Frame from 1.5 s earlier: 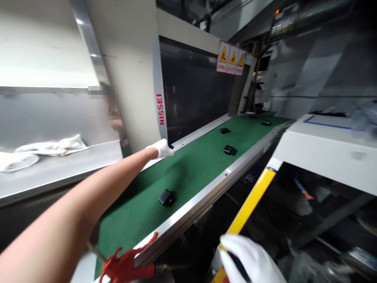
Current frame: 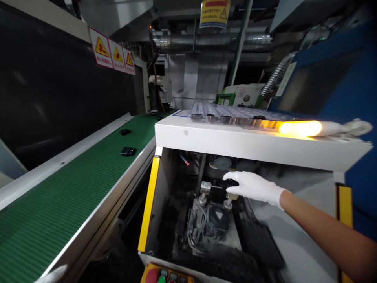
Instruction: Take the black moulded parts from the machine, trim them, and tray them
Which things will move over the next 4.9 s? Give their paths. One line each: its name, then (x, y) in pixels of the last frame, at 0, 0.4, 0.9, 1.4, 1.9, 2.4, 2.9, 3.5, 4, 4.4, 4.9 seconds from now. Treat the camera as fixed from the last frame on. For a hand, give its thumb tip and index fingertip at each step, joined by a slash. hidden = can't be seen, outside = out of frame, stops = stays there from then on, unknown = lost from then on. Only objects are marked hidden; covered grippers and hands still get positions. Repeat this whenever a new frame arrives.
black moulded plastic part: hidden hidden hidden hidden (201, 178) (206, 180) (208, 181) stops
right hand: (229, 190)/(224, 182) (237, 191)/(231, 185) (236, 191)/(230, 185) (231, 191)/(230, 175) (231, 191)/(236, 183) (226, 196)/(222, 192) (215, 179)/(212, 179) stops

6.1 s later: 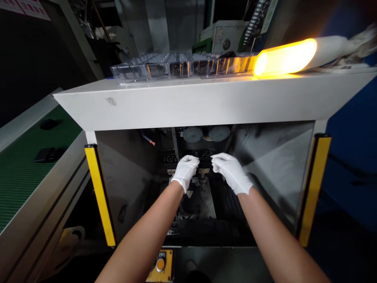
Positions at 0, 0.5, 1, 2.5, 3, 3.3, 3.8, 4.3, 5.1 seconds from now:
left hand: (201, 161)/(196, 161) (170, 203)/(172, 217) unknown
right hand: (212, 161)/(211, 158) (203, 205)/(200, 200) outside outside outside outside unknown

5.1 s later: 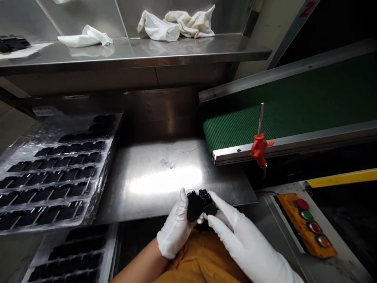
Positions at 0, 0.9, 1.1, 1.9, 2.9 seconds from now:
black moulded plastic part: (194, 206) (191, 225) (193, 223) (184, 219) (180, 223)
black moulded plastic part: (207, 204) (203, 219) (205, 224) (205, 216) (213, 216)
left hand: (184, 189)/(204, 207) (179, 192)/(216, 216) (180, 196)/(212, 220) (170, 197)/(196, 228) (168, 194)/(193, 215)
right hand: (208, 218)/(203, 191) (209, 231)/(207, 203) (213, 223)/(208, 205) (214, 215)/(212, 213) (225, 226)/(228, 209)

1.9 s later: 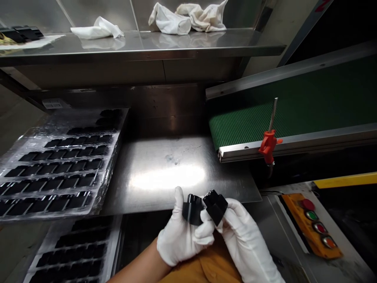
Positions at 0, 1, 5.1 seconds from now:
black moulded plastic part: (215, 207) (223, 209) (289, 209)
left hand: (178, 188)/(205, 218) (177, 185)/(203, 206) unknown
right hand: (222, 207)/(220, 206) (234, 218)/(236, 203) (287, 196)/(281, 196)

